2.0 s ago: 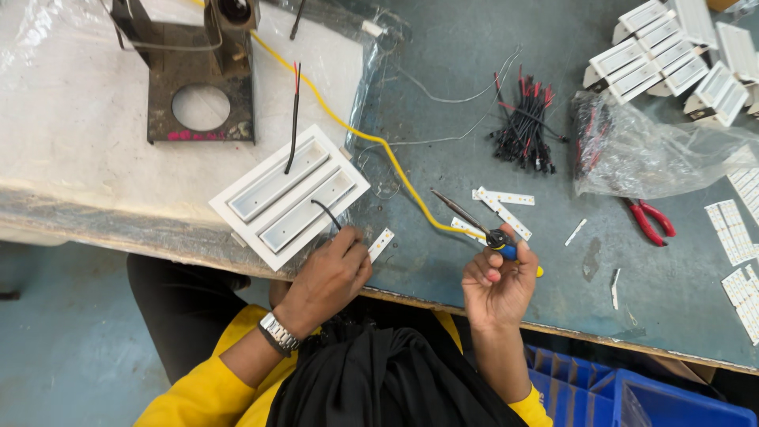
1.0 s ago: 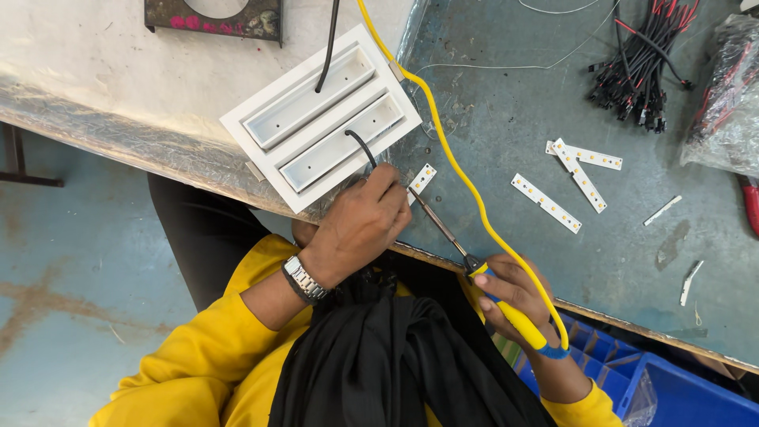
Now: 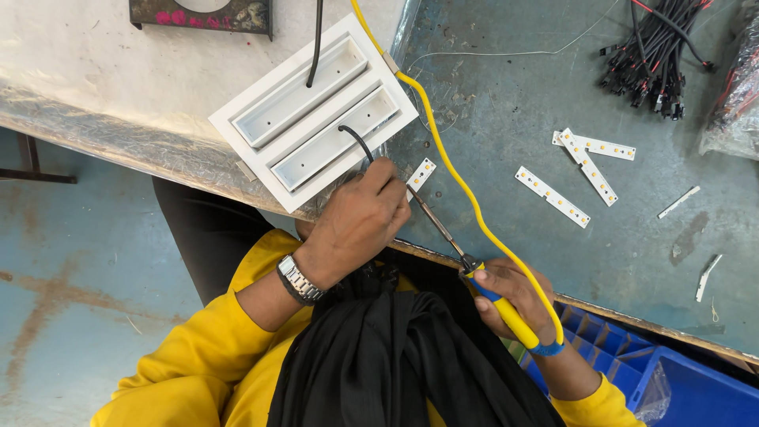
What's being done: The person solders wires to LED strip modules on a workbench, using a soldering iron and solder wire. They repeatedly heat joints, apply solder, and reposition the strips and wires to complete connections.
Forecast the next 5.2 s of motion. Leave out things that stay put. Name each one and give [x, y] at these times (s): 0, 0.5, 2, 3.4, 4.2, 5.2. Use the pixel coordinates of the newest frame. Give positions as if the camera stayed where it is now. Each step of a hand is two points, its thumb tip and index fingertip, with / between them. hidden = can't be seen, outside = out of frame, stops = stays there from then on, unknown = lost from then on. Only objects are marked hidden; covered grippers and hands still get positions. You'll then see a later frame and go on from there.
yellow and blue soldering iron: [484, 282] [486, 283] [506, 282] [552, 243] [547, 215] [596, 140]
black cable with red lead: [364, 147] [364, 147] [365, 146] [369, 145] [374, 142] [374, 135]
right hand: [476, 292]/[479, 275] [478, 293]/[480, 271] [498, 288]/[496, 269] [543, 246]/[531, 223] [529, 219]/[513, 203] [635, 165]/[601, 119]

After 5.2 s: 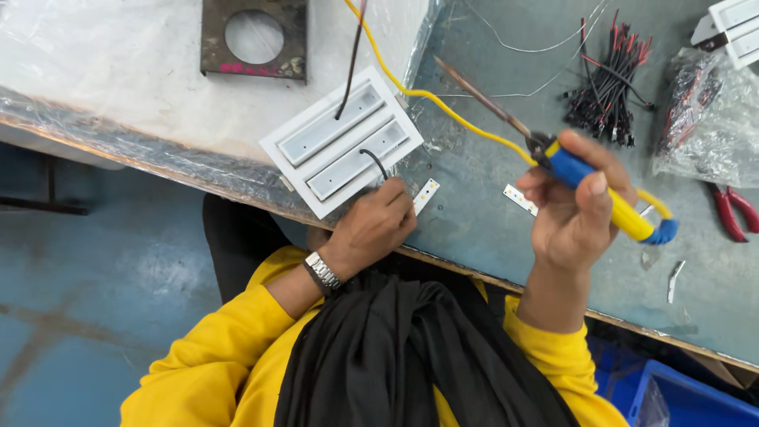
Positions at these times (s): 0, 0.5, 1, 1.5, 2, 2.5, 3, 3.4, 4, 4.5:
yellow and blue soldering iron: [567, 164] outside hidden hidden hidden hidden hidden hidden hidden outside
white LED strip: [422, 199] [438, 212] [446, 218] [430, 229] [430, 233] [432, 241] [431, 247] [429, 250] [438, 248] [435, 236]
black cable with red lead: [379, 165] [399, 169] [402, 171] [382, 180] [381, 185] [383, 186] [384, 188] [383, 189] [387, 189] [393, 185]
left hand: [412, 213]/[404, 211] [432, 222]/[421, 221] [436, 224]/[431, 219] [419, 233]/[418, 225] [415, 239]/[419, 226] [421, 244]/[420, 234] [417, 246]/[421, 236] [414, 249]/[420, 237] [408, 240]/[422, 224] [395, 239]/[404, 226]
right hand: [599, 182]/[570, 147] outside unknown

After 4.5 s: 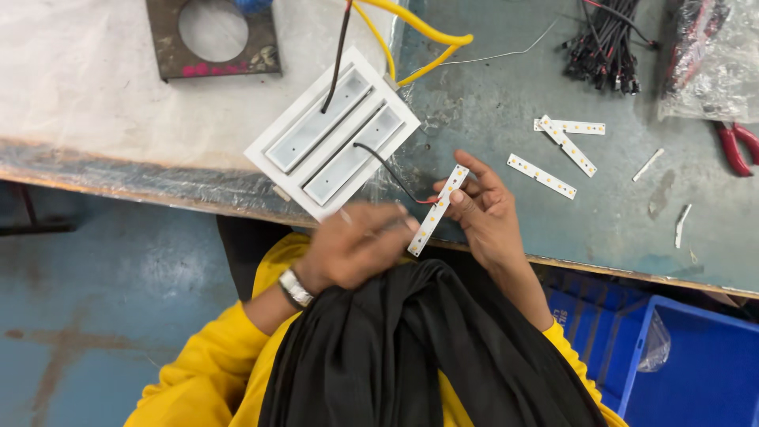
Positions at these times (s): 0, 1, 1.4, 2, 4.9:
white LED strip: [438, 210] [419, 211] [428, 202] [418, 228] [418, 228]
black cable with red lead: [339, 53] [373, 138] [360, 131] [308, 109] hidden
left hand: [399, 223]/[409, 211] [382, 141]/[379, 132] [371, 131]/[370, 125] [323, 100]/[327, 105] unknown
right hand: [453, 193]/[457, 153] [431, 188]/[434, 156] [445, 175]/[450, 144] [434, 158]/[432, 124] [347, 121]/[347, 92]

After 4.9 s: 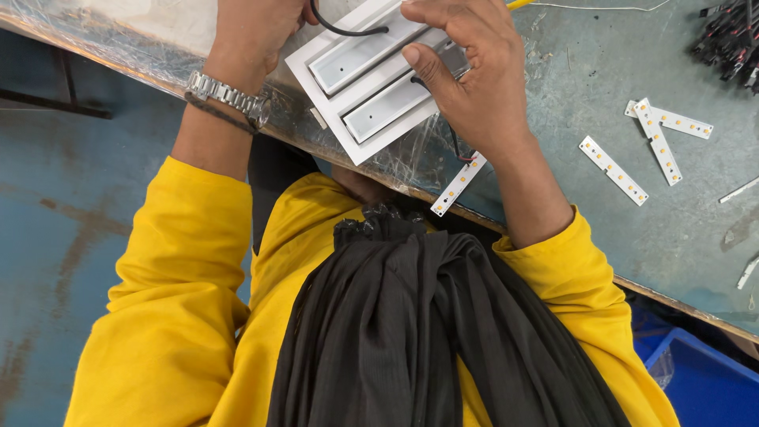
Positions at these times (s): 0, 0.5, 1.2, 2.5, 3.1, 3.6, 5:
white two-slot light housing: [379, 69] [382, 56] [378, 49] [401, 87] [439, 93] stops
white LED strip: [658, 142] [658, 142] [658, 142] [658, 142] [658, 142] [628, 135] [603, 163]
thin silver solder wire: [634, 8] [634, 8] [634, 8] [634, 8] [634, 8] [634, 8] [558, 1]
black cable with red lead: hidden [323, 42] [398, 78] outside [530, 112] [485, 145] [511, 130]
right hand: [406, 54]/[414, 19] [406, 56]/[416, 18] [408, 63]/[413, 25] [425, 36]/outside [469, 133]/[487, 97] [618, 154]/[651, 126] [597, 161]/[624, 140]

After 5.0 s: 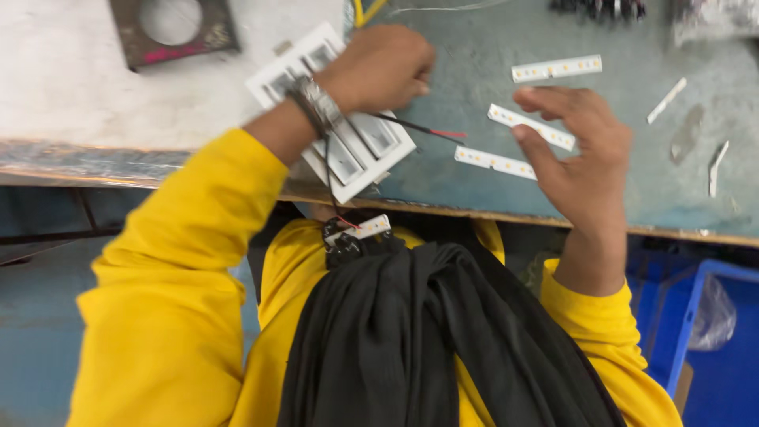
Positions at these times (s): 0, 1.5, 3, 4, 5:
yellow and blue soldering iron: hidden outside [644, 74] [597, 93] [590, 98]
white LED strip: [497, 164] [497, 164] [471, 165] [455, 162] [455, 162]
thin silver solder wire: [445, 8] [437, 76] [515, 71] [450, 95] [450, 94]
left hand: [427, 87]/[416, 77] [310, 140]/[308, 137] [437, 195]/[430, 194] [446, 192]/[434, 193] [443, 189]/[432, 188]
right hand: [525, 125]/[535, 98] outside [615, 81]/[607, 79] [582, 111]/[585, 95] [566, 116]/[571, 104]

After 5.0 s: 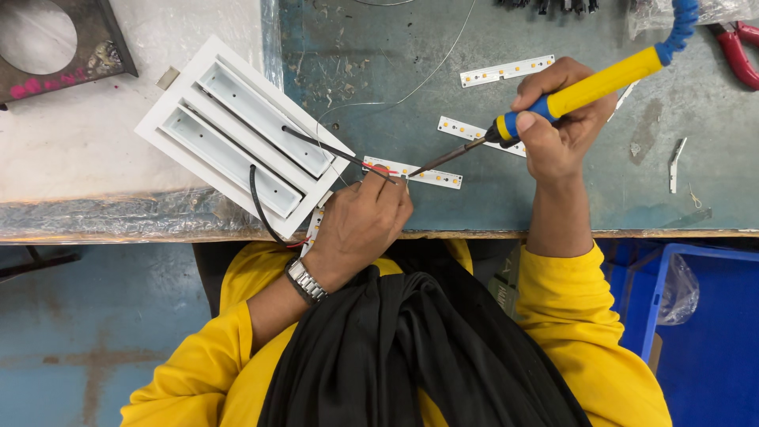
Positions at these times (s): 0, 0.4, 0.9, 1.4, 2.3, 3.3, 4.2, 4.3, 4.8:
left hand: [405, 197]/[394, 197] [405, 195]/[393, 195] [405, 190]/[390, 195] [404, 189]/[391, 195] [392, 191]/[382, 194] [384, 196]/[383, 185] [389, 193]/[380, 192] stops
right hand: [523, 116]/[529, 100] [527, 118]/[533, 101] [536, 117]/[542, 96] [536, 114]/[542, 94] [538, 116]/[544, 95] [552, 117]/[554, 100] [525, 119]/[534, 97] stops

